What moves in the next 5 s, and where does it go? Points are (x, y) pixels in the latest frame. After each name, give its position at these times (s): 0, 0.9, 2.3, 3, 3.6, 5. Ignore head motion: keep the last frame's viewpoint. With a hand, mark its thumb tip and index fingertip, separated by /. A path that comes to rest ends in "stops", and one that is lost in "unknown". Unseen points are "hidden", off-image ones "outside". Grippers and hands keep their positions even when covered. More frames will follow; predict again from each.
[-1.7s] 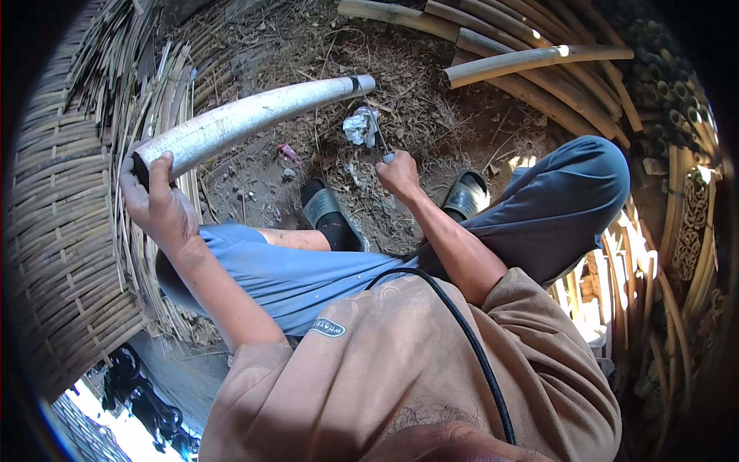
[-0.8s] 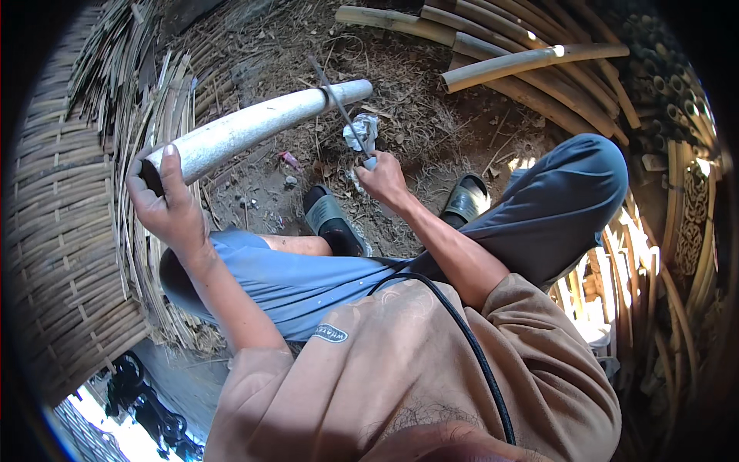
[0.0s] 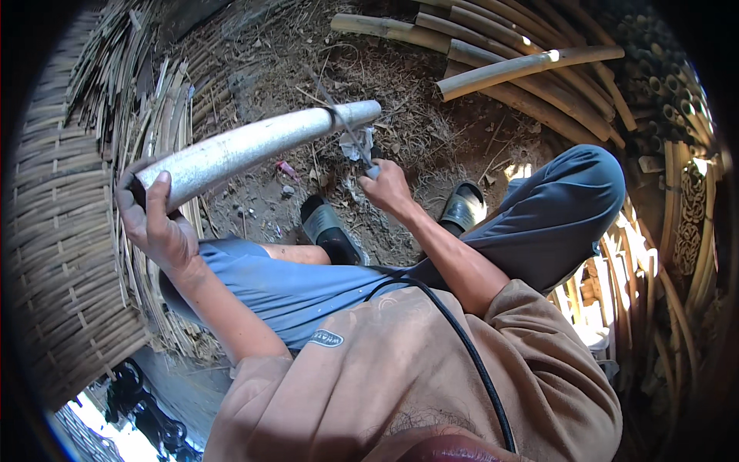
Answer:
long knife with grey handle: (356, 141) (353, 145) (363, 150) (379, 147) (340, 143) (369, 138)
left hand: (157, 175)/(146, 158) (160, 157)/(150, 156) (167, 164)/(159, 161) (160, 165)/(157, 169) stops

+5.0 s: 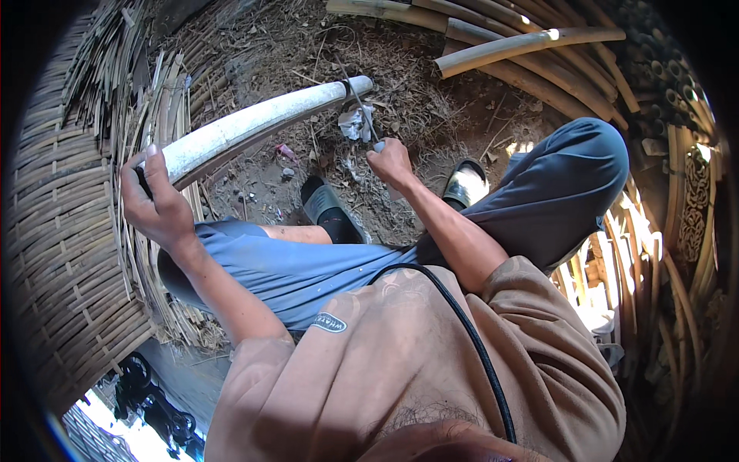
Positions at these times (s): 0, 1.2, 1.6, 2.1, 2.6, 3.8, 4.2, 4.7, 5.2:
long knife with grey handle: (366, 118) (342, 119) (335, 123) (352, 121) (359, 121) (371, 123) (353, 115) (346, 115) (353, 116)
left hand: (153, 153)/(153, 154) (164, 149)/(154, 150) (165, 150)/(155, 154) (164, 154)/(151, 147) (170, 164)/(157, 153) (168, 155)/(156, 153) (169, 155)/(152, 153) (182, 164)/(162, 147) (181, 162)/(164, 148)
right hand: (375, 153)/(382, 152) (359, 156)/(366, 148) (357, 158)/(360, 149) (365, 155)/(372, 150) (368, 157)/(373, 153) (375, 157)/(379, 152) (366, 158)/(371, 152) stops

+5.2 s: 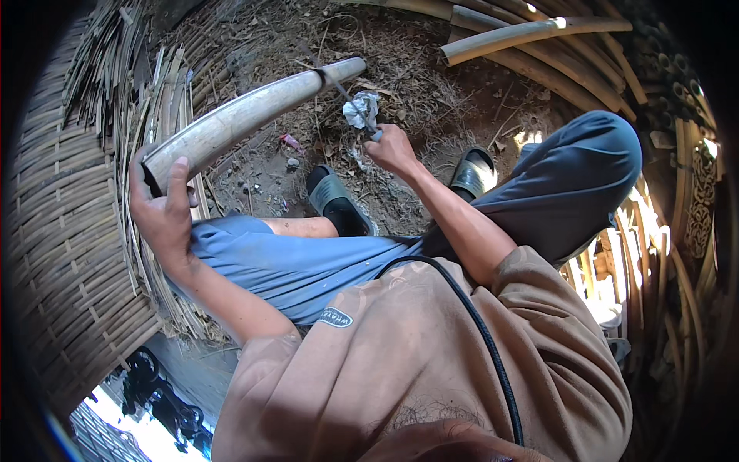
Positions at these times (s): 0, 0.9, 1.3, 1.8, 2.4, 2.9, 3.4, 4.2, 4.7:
pale bamboo tube: (247, 114) (248, 114) (248, 113) (295, 124) (385, 97) (392, 111) (390, 112) (388, 110) (350, 142)
long knife with grey handle: (356, 109) (371, 112) (380, 115) (364, 75) (410, 39) (408, 45) (395, 43) (396, 49) (366, 77)
left hand: (182, 159)/(165, 147) (175, 157)/(159, 154) (181, 158)/(161, 147) (297, 185)/(228, 129) (378, 221)/(379, 158) (328, 384)/(416, 365) (354, 355)/(417, 332) (354, 355)/(427, 330) (330, 207)/(280, 148)
right hand: (372, 146)/(376, 139) (378, 147)/(383, 144) (383, 149)/(389, 151) (361, 132)/(362, 105) (375, 110)/(407, 74) (377, 113)/(405, 79) (386, 102)/(391, 77) (365, 117)/(398, 80) (348, 137)/(375, 92)

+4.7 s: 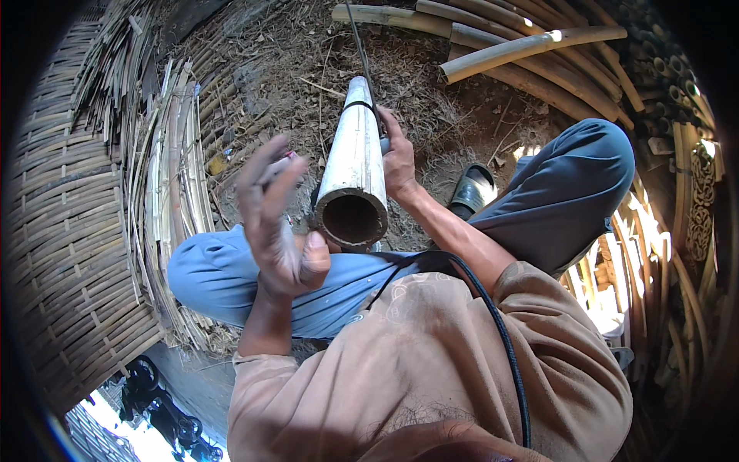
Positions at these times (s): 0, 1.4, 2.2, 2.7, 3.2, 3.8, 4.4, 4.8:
pale bamboo tube: (356, 156) (304, 123) (300, 121) (291, 119) (289, 122) stops
long knife with grey handle: (372, 92) (374, 107) (345, 126) (367, 116) (394, 110) (395, 107) (394, 107) (355, 119)
left hand: (335, 219)/(289, 160) (219, 161)/(215, 143) (191, 164)/(195, 155) (180, 166)/(182, 159) (182, 169)/(184, 161) (185, 172)/(190, 156) (193, 187)/(186, 166) (193, 183)/(187, 166)
right hand: (353, 151)/(381, 107) (370, 154)/(373, 139) (364, 164)/(361, 151) (374, 156)/(379, 149) (389, 149)/(396, 151) (389, 149)/(394, 149) (386, 145)/(388, 151) (374, 157)/(375, 151)

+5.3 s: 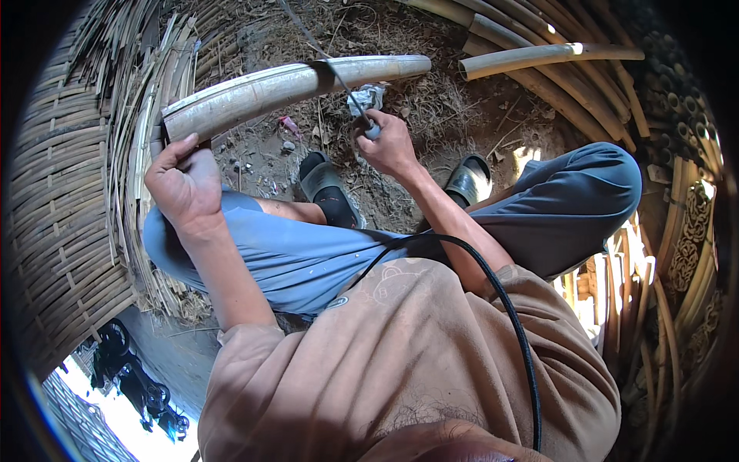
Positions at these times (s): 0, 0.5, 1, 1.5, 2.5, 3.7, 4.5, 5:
pale bamboo tube: (289, 84) (294, 90) (297, 94) stops
long knife with grey handle: (348, 91) (379, 84) (407, 86) (381, 84) (365, 86) (386, 86) (364, 86) (362, 87)
left hand: (184, 134)/(178, 113) (169, 126)/(173, 113) (181, 145)/(174, 115) (178, 151)/(173, 120) (186, 161)/(172, 112) stops
right hand: (365, 133)/(364, 122) (376, 128)/(379, 129) (389, 122)/(391, 130) (378, 127)/(380, 129) (369, 128)/(371, 127) (376, 125)/(377, 127) (369, 130)/(370, 125) (367, 130)/(369, 125)

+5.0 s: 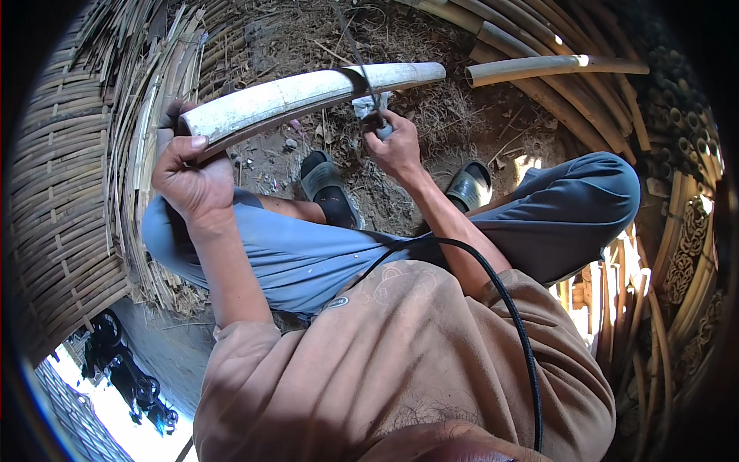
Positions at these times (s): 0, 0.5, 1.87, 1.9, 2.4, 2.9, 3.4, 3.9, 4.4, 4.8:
long knife with grey handle: (369, 88) (404, 87) stops
right hand: (372, 130)/(374, 126) (388, 127)/(390, 131) stops

